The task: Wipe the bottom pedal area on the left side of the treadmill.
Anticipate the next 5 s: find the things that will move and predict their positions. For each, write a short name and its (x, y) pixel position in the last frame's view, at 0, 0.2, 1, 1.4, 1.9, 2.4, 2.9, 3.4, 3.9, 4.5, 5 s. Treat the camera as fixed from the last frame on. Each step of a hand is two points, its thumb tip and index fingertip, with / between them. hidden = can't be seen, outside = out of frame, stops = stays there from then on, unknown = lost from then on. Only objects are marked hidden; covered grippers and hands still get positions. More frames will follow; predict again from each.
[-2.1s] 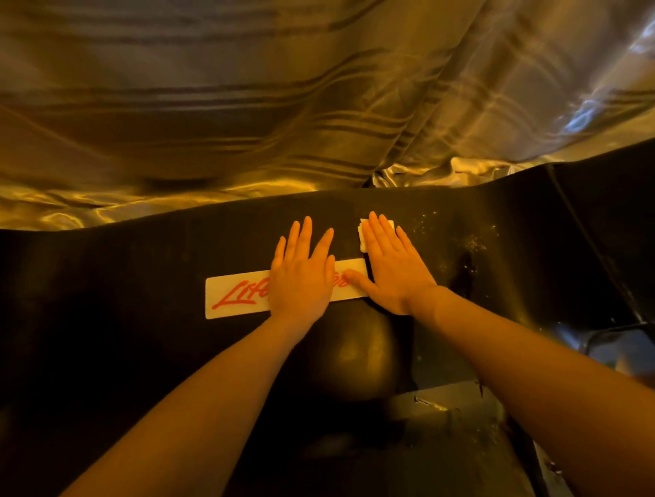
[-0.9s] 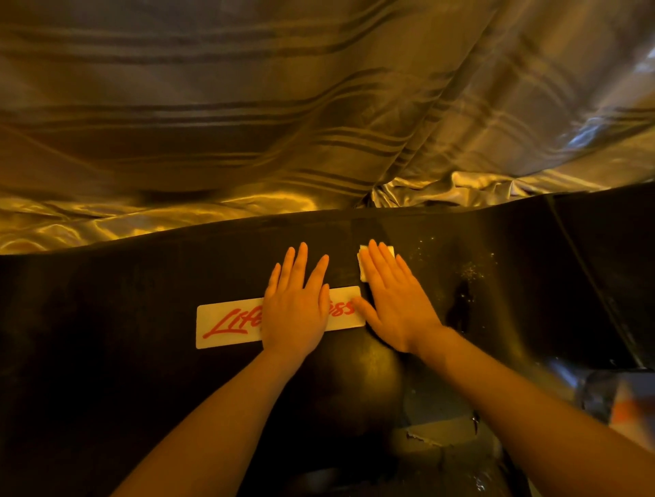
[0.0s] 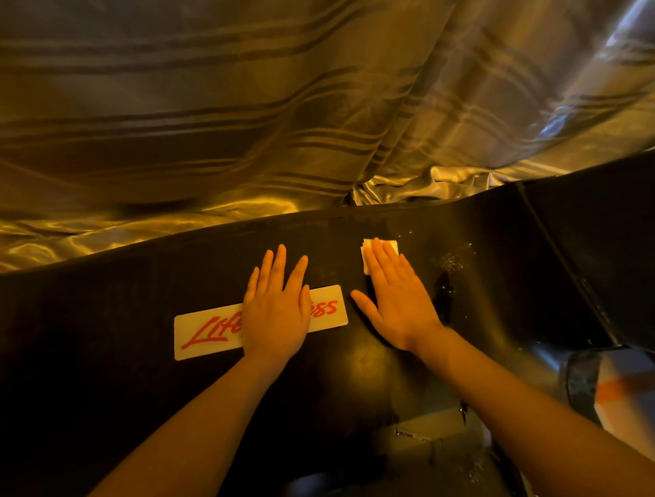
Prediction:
folded white cleaning wipe: (380, 256) (382, 257) (385, 221) (405, 219) (392, 295) (422, 242) (427, 218) (412, 235) (455, 239) (461, 254) (419, 292)
right hand: (352, 290)/(367, 242) (358, 292)/(370, 242) (350, 246)/(375, 207) (373, 245)/(392, 206) (360, 341)/(378, 283) (384, 270)/(411, 228) (393, 241)/(418, 206) (375, 259)/(401, 221) (415, 260)/(444, 226) (425, 278)/(450, 240) (378, 324)/(402, 274)

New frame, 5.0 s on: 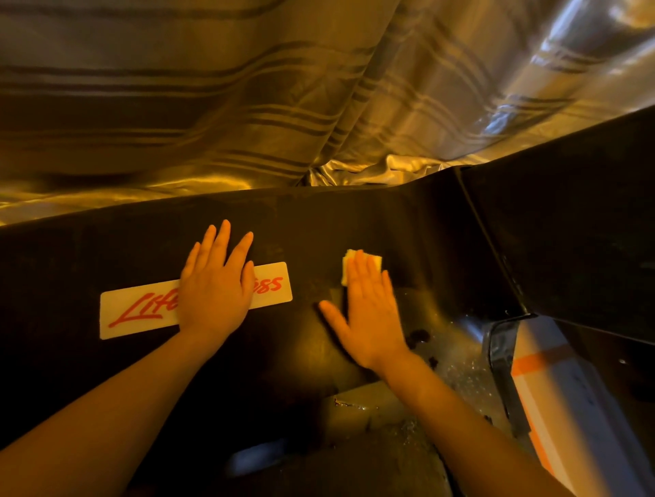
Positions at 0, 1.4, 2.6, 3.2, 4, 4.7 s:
folded white cleaning wipe: (361, 268) (380, 300) (409, 330) (386, 355) (394, 384) (388, 412)
left hand: (248, 262)/(242, 233) (261, 329)/(258, 298) (267, 336)/(259, 299) (268, 336)/(259, 298) (270, 341)/(262, 303) (271, 345)/(263, 308)
right hand: (320, 299)/(347, 252) (335, 339)/(366, 284) (371, 367)/(397, 314) (353, 396)/(375, 338) (353, 424)/(385, 371) (337, 449)/(386, 399)

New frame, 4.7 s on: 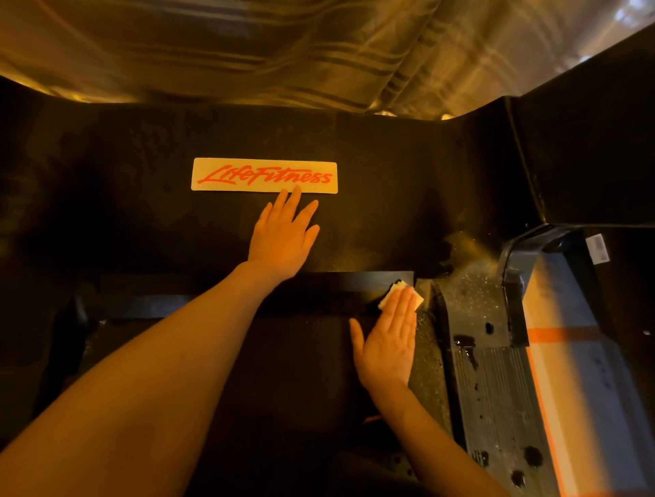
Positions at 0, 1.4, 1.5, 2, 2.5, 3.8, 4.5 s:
folded white cleaning wipe: (401, 299) (437, 270) (443, 260) (457, 215) (460, 225) (459, 132) (454, 117)
left hand: (314, 222)/(312, 197) (374, 230)/(367, 203) (374, 230)/(367, 203) (375, 230)/(366, 206) (374, 235)/(361, 217) (397, 181)/(392, 154) (395, 189)/(382, 178)
right hand: (353, 318)/(401, 291) (402, 294)/(428, 261) (407, 284)/(434, 250) (423, 234)/(446, 204) (420, 248)/(445, 219) (431, 162)/(447, 125) (423, 145)/(441, 114)

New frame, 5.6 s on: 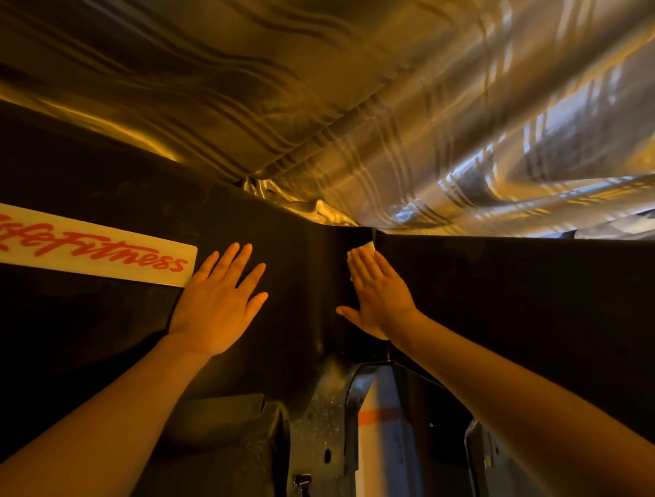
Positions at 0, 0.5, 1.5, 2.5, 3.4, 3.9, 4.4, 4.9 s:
folded white cleaning wipe: (362, 258) (345, 324) (331, 372) (307, 409) (320, 433) (332, 449) (315, 459) (294, 457)
left hand: (264, 290)/(254, 265) (262, 293)/(254, 271) (256, 308)/(253, 277) (253, 333)/(249, 294) (257, 386)/(259, 340) stops
right hand: (334, 302)/(349, 252) (307, 364)/(337, 309) (281, 392)/(327, 358) (254, 429)/(303, 390) (267, 469)/(311, 418) (279, 481)/(324, 433) outside/(305, 442) outside/(283, 445)

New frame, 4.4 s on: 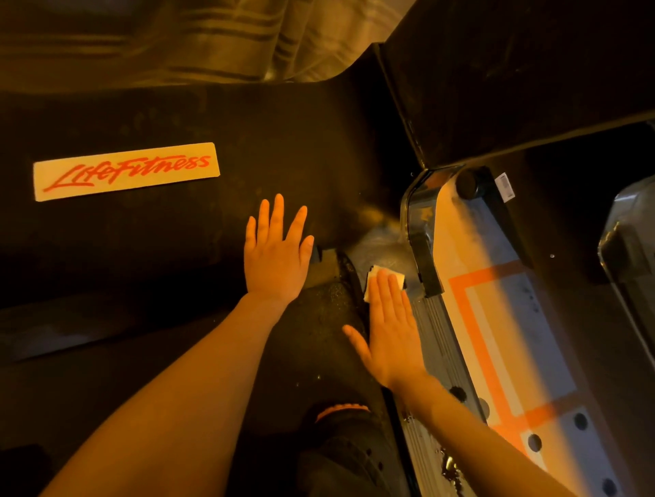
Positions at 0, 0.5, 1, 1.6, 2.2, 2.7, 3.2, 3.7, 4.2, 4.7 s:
folded white cleaning wipe: (384, 285) (365, 288) (358, 288) (390, 258) (405, 241) (415, 281) (375, 261) (359, 243) (349, 244) (378, 140)
left hand: (308, 236)/(299, 203) (308, 235)/(299, 203) (307, 234)/(297, 204) (308, 236)/(298, 203) (309, 234)/(298, 204) (309, 234)/(298, 205) (311, 231)/(299, 201) (313, 231)/(299, 200) (312, 231)/(299, 201) (298, 130)/(288, 93)
right hand: (343, 322)/(373, 276) (345, 334)/(353, 282) (336, 333)/(348, 284) (351, 280)/(383, 243) (361, 250)/(405, 226) (377, 295)/(414, 264) (367, 274)/(372, 243) (358, 253)/(360, 241) (350, 252)/(349, 240) (380, 161)/(377, 141)

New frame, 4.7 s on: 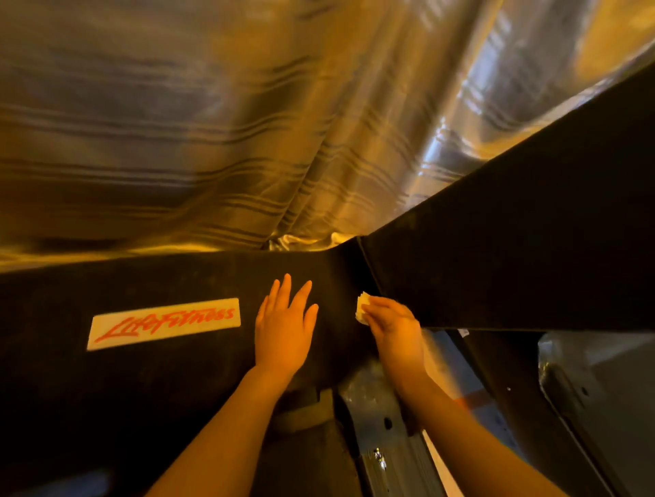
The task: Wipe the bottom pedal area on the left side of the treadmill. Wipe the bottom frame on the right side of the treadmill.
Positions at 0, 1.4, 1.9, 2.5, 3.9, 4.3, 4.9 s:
folded white cleaning wipe: (365, 308) outside outside outside hidden hidden hidden
left hand: (312, 303)/(305, 276) outside outside outside outside outside outside
right hand: (368, 323)/(364, 309) outside outside unknown

